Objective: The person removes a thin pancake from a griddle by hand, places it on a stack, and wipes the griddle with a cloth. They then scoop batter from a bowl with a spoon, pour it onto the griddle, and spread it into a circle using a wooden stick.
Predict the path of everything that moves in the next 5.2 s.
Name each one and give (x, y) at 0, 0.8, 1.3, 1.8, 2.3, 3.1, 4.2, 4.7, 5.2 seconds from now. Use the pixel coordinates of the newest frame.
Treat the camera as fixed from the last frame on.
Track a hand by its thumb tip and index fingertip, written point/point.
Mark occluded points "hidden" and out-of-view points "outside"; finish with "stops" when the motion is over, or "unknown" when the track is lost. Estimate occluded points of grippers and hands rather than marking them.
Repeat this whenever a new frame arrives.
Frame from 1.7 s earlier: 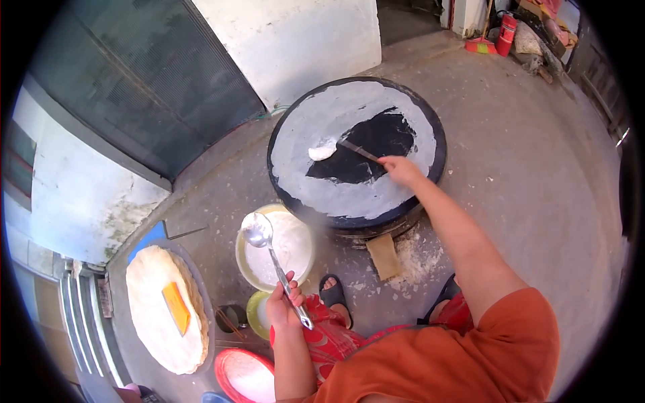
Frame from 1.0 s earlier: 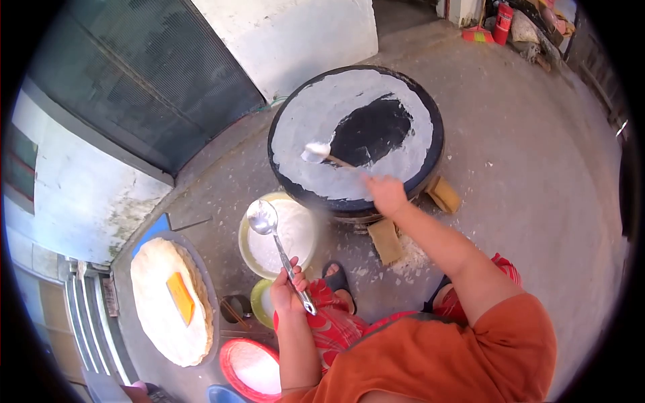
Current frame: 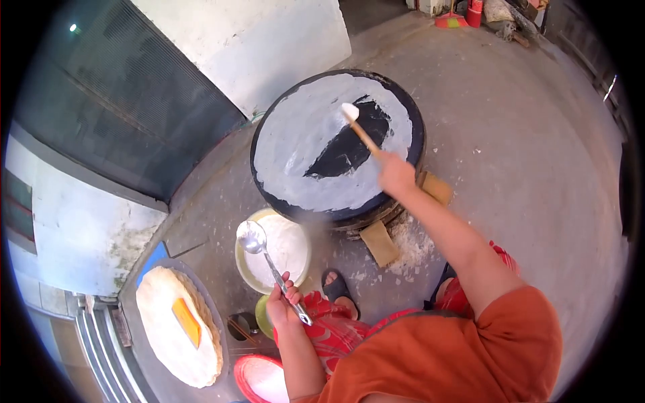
wooden spreading stick: (362, 134) (393, 128) (415, 124) (370, 153) (342, 171) (344, 204) (371, 185) (420, 144) (410, 151)
metal ladle: (270, 264) (272, 261) (277, 259) (278, 260) (275, 265) (275, 268) (276, 264) (279, 261) (283, 260)
right hand: (386, 169)/(382, 156) (413, 153)/(411, 141) (425, 142)/(420, 137) (399, 167)/(392, 162) (380, 183)/(372, 179) (375, 221)/(366, 208) (408, 210)/(401, 193) (432, 165)/(430, 154) (438, 165)/(430, 157)

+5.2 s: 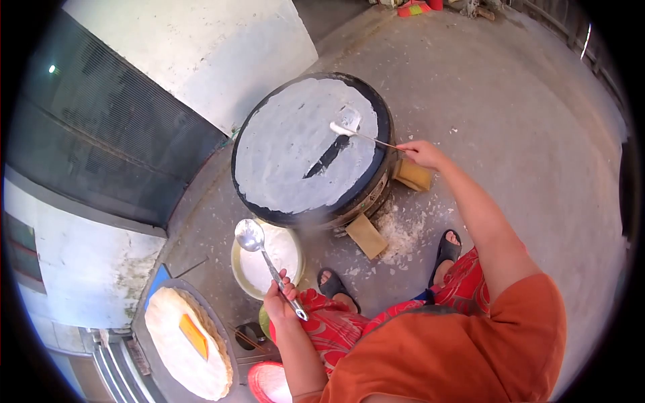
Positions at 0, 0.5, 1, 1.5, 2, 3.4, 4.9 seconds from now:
wooden spreading stick: (377, 141) (389, 144) (387, 175) (350, 199) (335, 205) (340, 226) (306, 134)
metal ladle: (268, 262) (271, 259) (278, 259) (287, 250) (296, 225) (271, 287) (276, 281)
left hand: (272, 280)/(283, 271) (275, 279)/(286, 270) (279, 278)/(292, 271) (290, 275)/(302, 270) (303, 241)/(310, 243) (272, 298)/(279, 296) (301, 224)/(306, 217)
right hand: (407, 149)/(398, 143) (408, 165)/(401, 159) (397, 190)/(391, 181) (374, 212)/(368, 202) (362, 220)/(354, 211) (369, 254)/(357, 219) (330, 149)/(328, 147)

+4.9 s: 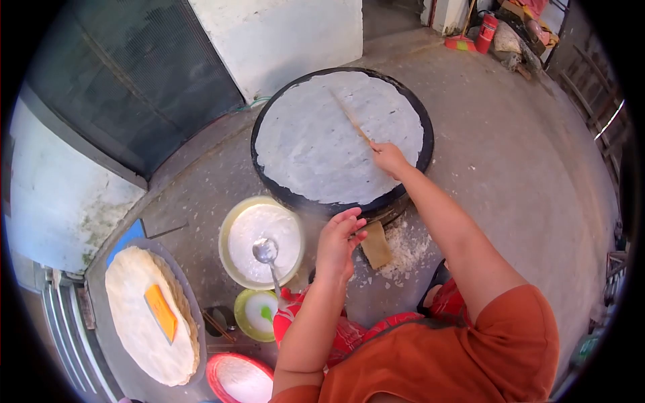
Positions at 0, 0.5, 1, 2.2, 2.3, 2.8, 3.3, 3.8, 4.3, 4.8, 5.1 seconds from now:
wooden spreading stick: (356, 125) (390, 154) (427, 159) (411, 182) (410, 185) (410, 196) (365, 164) (349, 133) (340, 167) (283, 235) (289, 245)
right hand: (377, 148)/(373, 145) (407, 175)/(400, 166) (445, 188)/(440, 176) (427, 232)/(424, 216) (424, 236)/(421, 220) (433, 235)/(428, 222) (385, 186)/(377, 175) (375, 161)/(370, 151) (371, 191)/(363, 184) (306, 258)/(302, 246) (346, 285)/(340, 272)

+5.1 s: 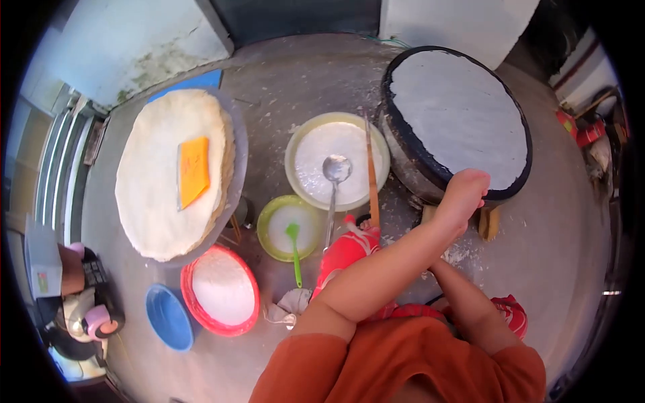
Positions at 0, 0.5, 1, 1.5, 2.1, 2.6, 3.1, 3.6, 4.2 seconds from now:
wooden spreading stick: (372, 178) (372, 174) (374, 169) (333, 216) (316, 220) (347, 206) (423, 204) (454, 196) (449, 205)
metal ladle: (334, 192) (334, 192) (334, 192) (334, 192) (334, 192) (334, 192) (334, 191) (322, 173) (289, 242)
green plastic brush: (295, 251) (295, 251) (294, 237) (291, 233) (281, 233) (286, 231) (297, 239) stops
left hand: (486, 178)/(489, 178) (312, 185)/(306, 171) (306, 255)/(295, 251) (301, 257)/(303, 257) (294, 258)/(298, 260) (296, 251)/(286, 252) (333, 206)/(338, 212) (309, 222)/(331, 225) (297, 274)/(298, 270)
right hand: (400, 247)/(400, 232) (397, 246)/(403, 238) (379, 219)/(380, 210) (365, 216)/(365, 210) (355, 220)/(348, 216) (397, 215)/(383, 208) (470, 260)/(467, 243) (483, 261)/(482, 243) (482, 266)/(481, 250)

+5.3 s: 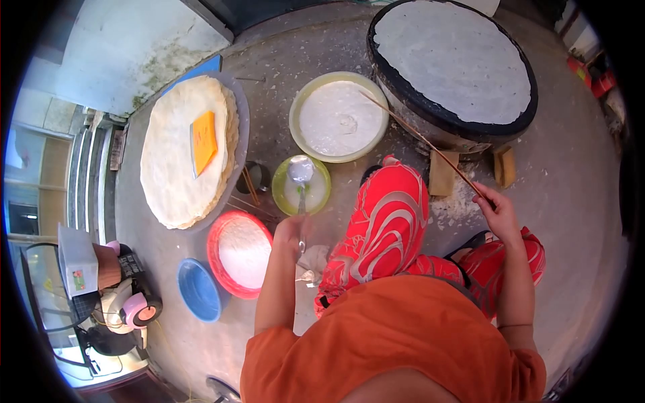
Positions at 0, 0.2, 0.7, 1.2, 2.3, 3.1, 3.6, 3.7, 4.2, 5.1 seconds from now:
wooden spreading stick: (431, 147) (430, 145) (430, 142) (428, 146) (424, 148) (373, 113) (367, 109) stops
metal ladle: (301, 194) (300, 178) (293, 141) (305, 196) (305, 164) (333, 146) stops
orange scraper: (203, 142) (203, 142) (203, 142) (203, 142) (203, 142) (203, 142) (205, 135) (202, 135) (366, 112) (536, 62)
left hand: (301, 216)/(308, 214) (301, 208)/(306, 205) (304, 184)/(306, 177) (311, 217)/(314, 218) (312, 197)/(316, 198) (293, 175)/(281, 162) (221, 146)/(205, 158) (213, 151)/(203, 160) (333, 139)/(334, 124) (396, 147)/(384, 125)
right hand: (478, 200)/(476, 185) (478, 198)/(477, 183) (479, 197)/(477, 182) (478, 198)/(476, 184) (476, 200)/(474, 186) (390, 150)/(391, 130) (411, 186)/(412, 179) (417, 190)/(415, 184) (417, 137)/(422, 109) (542, 68)/(551, 63)

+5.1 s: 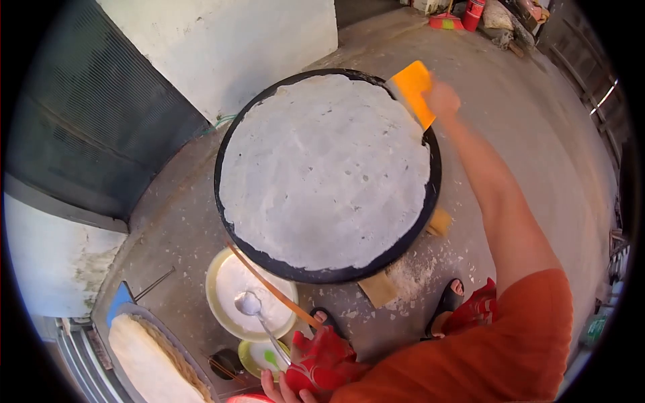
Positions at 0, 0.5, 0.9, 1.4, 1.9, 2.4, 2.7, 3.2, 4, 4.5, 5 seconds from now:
orange scraper: (413, 94) (324, 60) (209, 144) (359, 303) (461, 166) (363, 306) (379, 313) (336, 278) (309, 213) (357, 322) (403, 324)
thin round pancake: (324, 171) (324, 171) (324, 171) (324, 171) (324, 171) (324, 171) (324, 171) (318, 152) (320, 135) (308, 173) (324, 186)
left hand: (302, 389)/(280, 375) (285, 353)/(270, 340) (283, 348)/(266, 336) (295, 387)/(275, 373) (314, 401)/(297, 390) (307, 349)/(289, 336) (307, 289)/(308, 266) (295, 231)/(292, 228) (285, 178)/(283, 172) (288, 278)/(296, 268) (283, 280)/(280, 275)
right hand: (422, 95)/(430, 75) (338, 55)/(328, 41) (221, 128)/(202, 124) (354, 330)/(354, 326) (465, 169)/(471, 158) (383, 302)/(392, 284) (405, 316)/(402, 303) (357, 287)/(343, 279) (328, 223)/(325, 217) (396, 314)/(381, 307) (441, 309)/(424, 301)

